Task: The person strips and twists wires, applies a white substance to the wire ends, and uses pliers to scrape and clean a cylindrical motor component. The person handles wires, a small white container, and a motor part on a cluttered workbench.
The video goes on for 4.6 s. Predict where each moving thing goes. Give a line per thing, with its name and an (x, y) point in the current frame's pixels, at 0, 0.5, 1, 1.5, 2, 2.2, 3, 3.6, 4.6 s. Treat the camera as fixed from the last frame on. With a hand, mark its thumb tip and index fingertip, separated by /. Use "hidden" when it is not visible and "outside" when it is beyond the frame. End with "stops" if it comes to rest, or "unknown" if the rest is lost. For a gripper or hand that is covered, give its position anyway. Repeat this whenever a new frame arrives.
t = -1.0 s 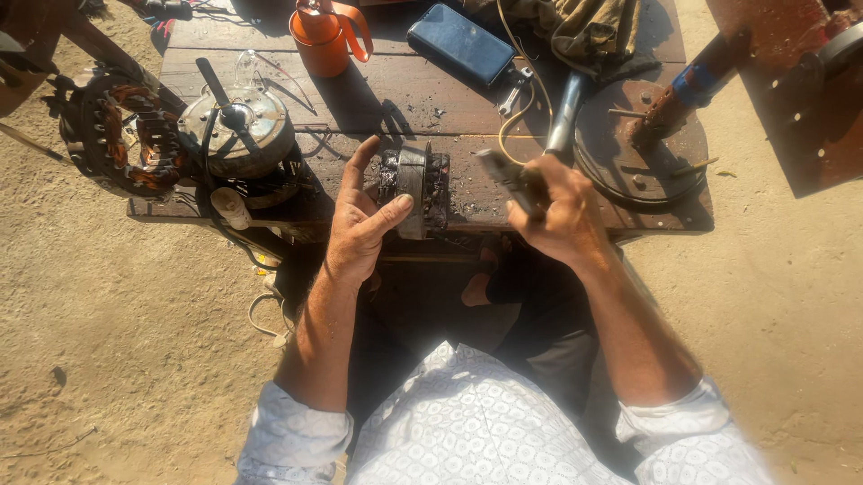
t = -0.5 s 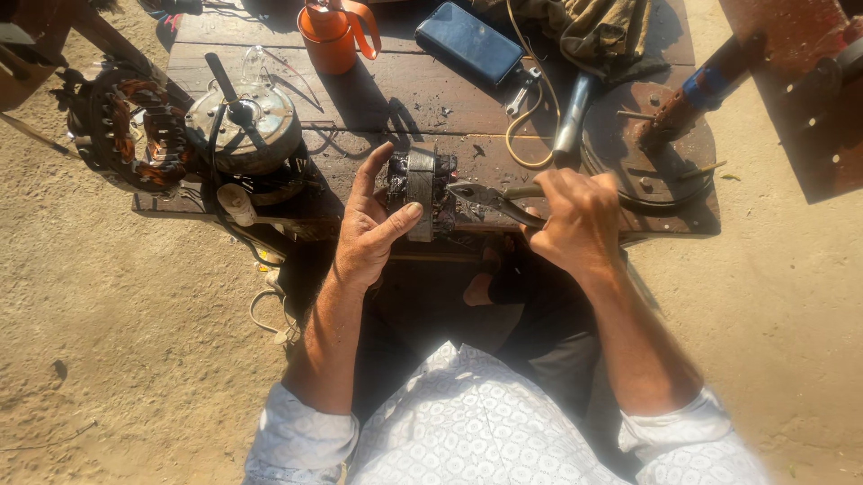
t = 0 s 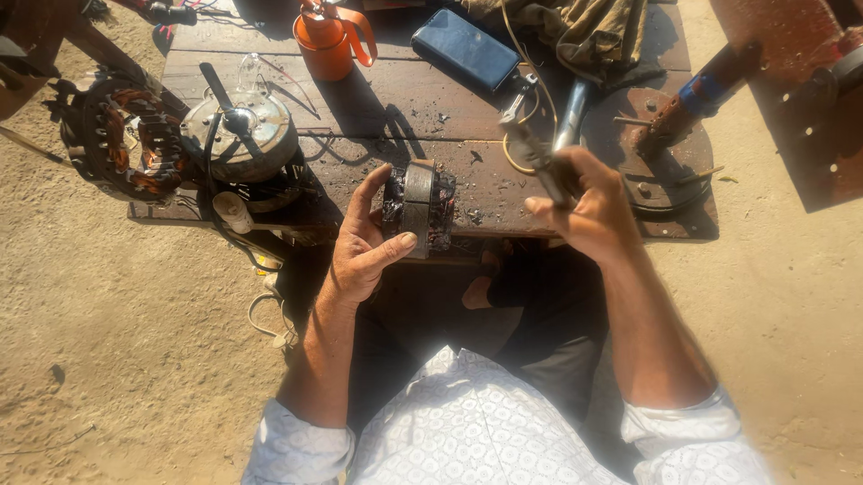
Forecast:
small burnt motor stator: (418, 210) (419, 205) (418, 190) (436, 163) (413, 170) (417, 175) (412, 165) (412, 171) (403, 178)
metal pliers: (538, 160) (603, 145) (556, 173) (553, 204) (545, 220) (488, 184) (497, 169) (546, 140) (511, 162)
left hand: (411, 242)/(388, 169) (412, 233)/(389, 162) (424, 241)/(388, 168) (424, 150)/(380, 113) (416, 160)/(395, 130) (418, 149)/(399, 124) (400, 171)/(381, 129) (407, 207)/(386, 154) (385, 168)/(389, 154)
right hand: (535, 206)/(543, 181) (524, 195)/(535, 172) (524, 226)/(532, 212) (530, 219)/(552, 198) (525, 223)/(558, 199) (519, 200)/(519, 182) (530, 191)/(530, 162) (527, 180)/(536, 160) (514, 187)/(532, 157)

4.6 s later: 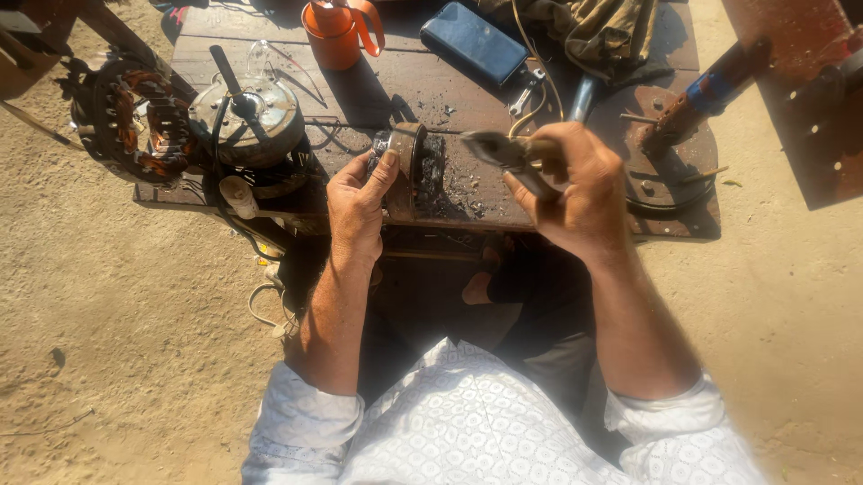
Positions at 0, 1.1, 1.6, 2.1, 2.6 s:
metal pliers: (515, 156) (485, 160) (492, 161) (503, 144) (497, 161)
left hand: (390, 158)/(394, 146) (363, 156)/(378, 153) (373, 156)/(386, 152) (372, 159)/(387, 157) (384, 172)/(391, 159)
right hand: (517, 181)/(536, 151) (523, 185)/(528, 154) (519, 183)/(526, 148) (510, 183)/(532, 155) (502, 190)/(525, 158)

